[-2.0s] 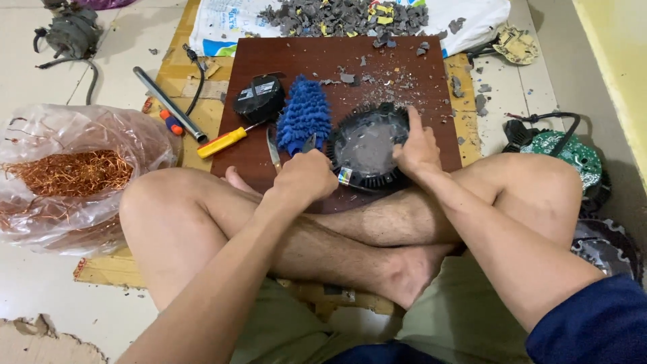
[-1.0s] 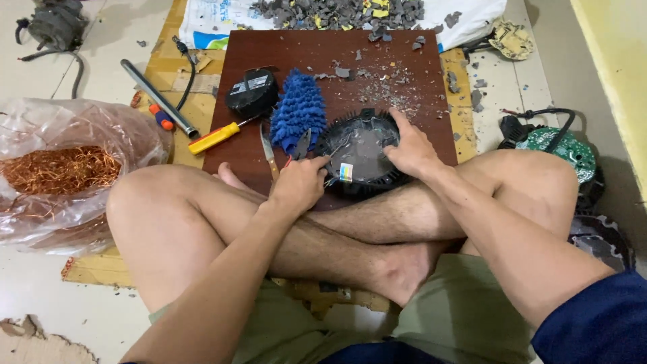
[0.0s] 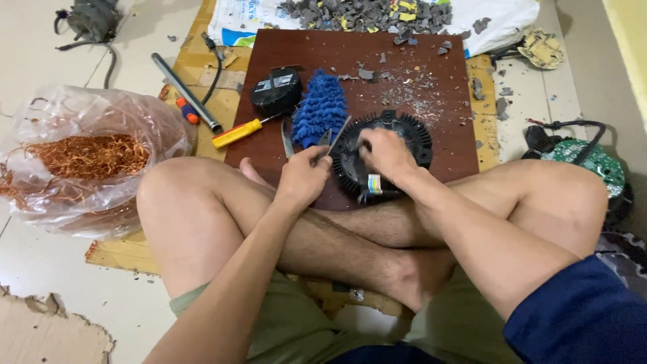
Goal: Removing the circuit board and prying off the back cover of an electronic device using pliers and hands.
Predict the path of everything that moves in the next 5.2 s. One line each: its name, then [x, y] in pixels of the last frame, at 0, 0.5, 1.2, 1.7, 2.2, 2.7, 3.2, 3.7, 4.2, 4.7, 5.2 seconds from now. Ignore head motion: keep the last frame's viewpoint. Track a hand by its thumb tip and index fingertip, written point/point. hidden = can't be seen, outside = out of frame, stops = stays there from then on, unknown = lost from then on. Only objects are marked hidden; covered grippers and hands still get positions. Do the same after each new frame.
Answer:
gray round inner cover with ring rim: [380, 155] [381, 155] [376, 152] [380, 153] [374, 154] [375, 155] [376, 156] [367, 157] [373, 157] [372, 157] [377, 160]
thin screwdriver with blue handle: [328, 152] [334, 152] [332, 167] [336, 157] [323, 162] [331, 155] [336, 160] [333, 162] [323, 166] [321, 165] [339, 158]
curved gray sealant strip: hidden [425, 110] [535, 114] stops
left hand: [323, 160]/[326, 150] [331, 165]/[333, 153] [329, 172]/[335, 170] [327, 176]/[331, 167] [312, 182]/[321, 182] [317, 167]/[325, 167] [325, 169]/[332, 167] [318, 175]/[325, 171] [314, 179]/[319, 180] [306, 181]/[317, 182] [325, 174]/[338, 164]
right hand: [362, 150]/[361, 147] [435, 113]/[439, 111] [403, 138]/[426, 113] [411, 151]/[415, 119] [408, 150]/[411, 119] [410, 150]/[413, 119] [404, 151]/[408, 120] [387, 143]/[380, 108] [360, 155]/[362, 141] [358, 162]/[365, 140] [365, 153]/[368, 139]

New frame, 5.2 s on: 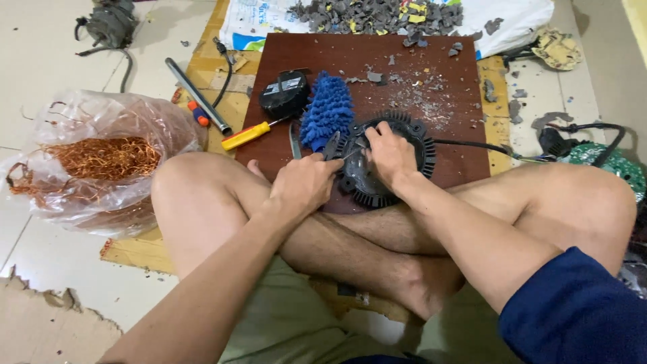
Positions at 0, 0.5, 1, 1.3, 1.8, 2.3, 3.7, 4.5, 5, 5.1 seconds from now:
black finned motor housing with cable: [385, 160] [384, 159] [381, 161] [377, 158] [384, 153] [383, 150] [381, 144] [379, 151] stops
gray round inner cover with ring rim: [380, 161] [378, 160] [375, 161] [375, 158] [384, 154] [384, 150] [380, 144] [379, 151] stops
thin screwdriver with blue handle: [342, 159] [338, 159] [338, 159] [338, 156] [338, 159] [334, 159] [384, 159] [363, 174] [373, 189] [374, 189]
long gray sealant strip: hidden hidden hidden [381, 127] [391, 123] [496, 110] [503, 129] stops
small gray sealant scrap: hidden hidden hidden hidden hidden hidden hidden [404, 118] [504, 109] [504, 109]
left hand: [327, 174]/[340, 164] [325, 177]/[335, 166] [326, 176]/[336, 163] [326, 176]/[334, 165] [326, 176]/[335, 169] [322, 175]/[329, 167] [385, 167]/[385, 162] [355, 191]/[358, 183] [354, 206]/[369, 200] [354, 209]/[371, 199]
right hand: [368, 153]/[370, 139] [372, 145]/[374, 142] [375, 136]/[379, 136] [385, 132]/[390, 134] [413, 122]/[410, 127] [481, 114]/[479, 114] [411, 124]/[439, 123] [398, 127]/[400, 118] [418, 121]/[432, 120] [419, 122]/[433, 120]

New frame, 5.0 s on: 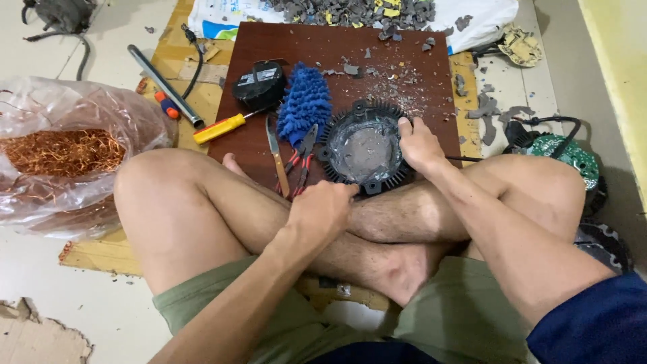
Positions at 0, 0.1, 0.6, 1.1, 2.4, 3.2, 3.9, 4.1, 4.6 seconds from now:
black finned motor housing with cable: [367, 148] [368, 148] [373, 143] [374, 139] [369, 151] [367, 148] [375, 139] [376, 135] [368, 134]
gray round inner cover with ring rim: [367, 148] [368, 149] [373, 144] [374, 140] [367, 152] [367, 148] [373, 140] [375, 136] [368, 136]
thin screwdriver with blue handle: [361, 185] [362, 185] [381, 186] [359, 172] [374, 170] [369, 166] [327, 166] [330, 164] [338, 175]
left hand: [342, 202]/[357, 196] [342, 206]/[359, 196] [379, 201]/[379, 192] [347, 181]/[356, 176] [371, 184]/[375, 180] [364, 179]/[370, 175] [320, 172]/[324, 165] [319, 172]/[327, 169] [324, 179]/[330, 180]
right hand: [403, 119]/[415, 119] [404, 120]/[416, 119] [409, 119]/[422, 118] [411, 112]/[424, 114] [394, 121]/[400, 121] [396, 120]/[404, 120] [393, 110]/[403, 108] [401, 104]/[408, 99] [388, 108]/[399, 93]

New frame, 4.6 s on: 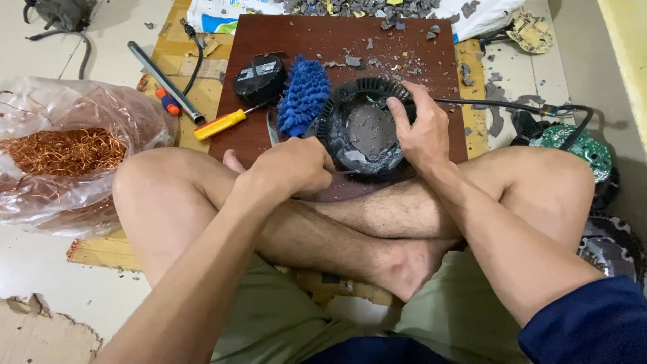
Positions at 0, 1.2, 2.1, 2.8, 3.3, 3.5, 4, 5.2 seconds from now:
black finned motor housing with cable: [370, 128] [384, 136] [383, 138] [384, 139] [385, 132] [385, 140] [383, 143] [380, 143]
gray round inner cover with ring rim: [370, 130] [381, 136] [384, 135] [382, 140] [384, 134] [382, 141] [387, 141] [380, 136]
left hand: [324, 176]/[331, 177] [337, 189]/[346, 185] [317, 169]/[321, 174] [331, 178]/[323, 176] [336, 166]/[330, 162] [332, 173]/[325, 172] [336, 188]/[334, 186] [338, 147]/[338, 152]
right hand: [390, 100]/[402, 84] [386, 113]/[400, 98] [364, 145]/[372, 155] [388, 120]/[397, 140] [381, 123]/[397, 139] [373, 129]/[388, 144] [348, 120]/[368, 130] [378, 121]/[378, 139]

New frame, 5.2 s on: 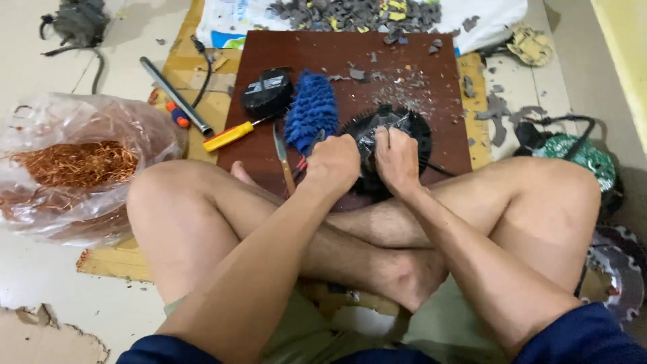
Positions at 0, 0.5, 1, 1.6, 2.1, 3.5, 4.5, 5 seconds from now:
black finned motor housing with cable: [384, 152] [382, 157] [369, 149] [433, 102] [429, 107] stops
gray round inner cover with ring rim: [384, 145] [397, 141] [366, 121] [437, 73] [388, 100] [369, 160] [378, 141] [381, 145]
thin screwdriver with blue handle: hidden hidden [302, 136] [328, 137] [297, 119] [246, 148] stops
blue microfiber duster mitt: [311, 111] [311, 111] [311, 111] [311, 111] [311, 111] [309, 120] [358, 156] [318, 144]
left hand: [343, 154]/[342, 160] [342, 157]/[340, 157] [312, 153]/[311, 160] [320, 163]/[308, 163] [326, 148]/[280, 140] [303, 150]/[296, 134] [373, 118]/[346, 144] [330, 115]/[338, 129]
right hand: [383, 130]/[382, 147] [381, 130]/[387, 159] [358, 167]/[361, 161] [402, 106]/[410, 101] [373, 139]/[385, 140] [385, 139]/[386, 138] [375, 166]/[365, 168] [406, 126]/[412, 127]

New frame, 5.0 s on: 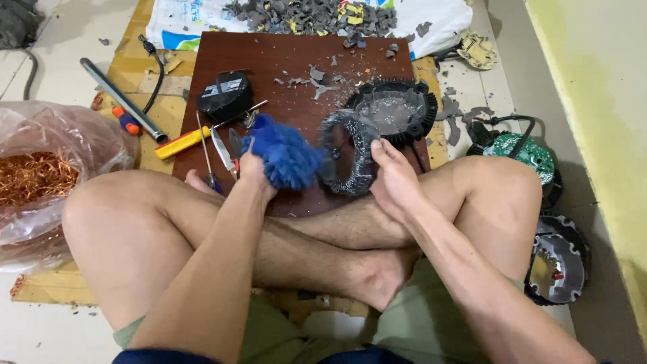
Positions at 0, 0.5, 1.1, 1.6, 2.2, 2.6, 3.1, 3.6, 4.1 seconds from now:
gray round inner cover with ring rim: [348, 153] [357, 163] [338, 181] [353, 167] [334, 173] [335, 167] [368, 120] [356, 147] [372, 123]
blue microfiber duster mitt: [284, 154] [346, 169] [313, 159] [321, 175] [317, 143] [308, 138] [282, 149] [323, 147] [299, 136]
left hand: [296, 124]/[305, 137] [359, 164]/[342, 172] [324, 135]/[316, 149] [339, 161]/[312, 179] [294, 156]/[299, 140] [294, 148]/[296, 140] [286, 132]/[273, 138] [322, 142]/[319, 132] [286, 118]/[299, 120]
right hand: [370, 134]/[377, 134] [362, 140]/[358, 145] [344, 154]/[339, 149] [335, 176]/[325, 177] [341, 161]/[342, 133] [344, 150]/[341, 142] [405, 110]/[402, 108] [359, 136]/[359, 132] [404, 98]/[401, 103]

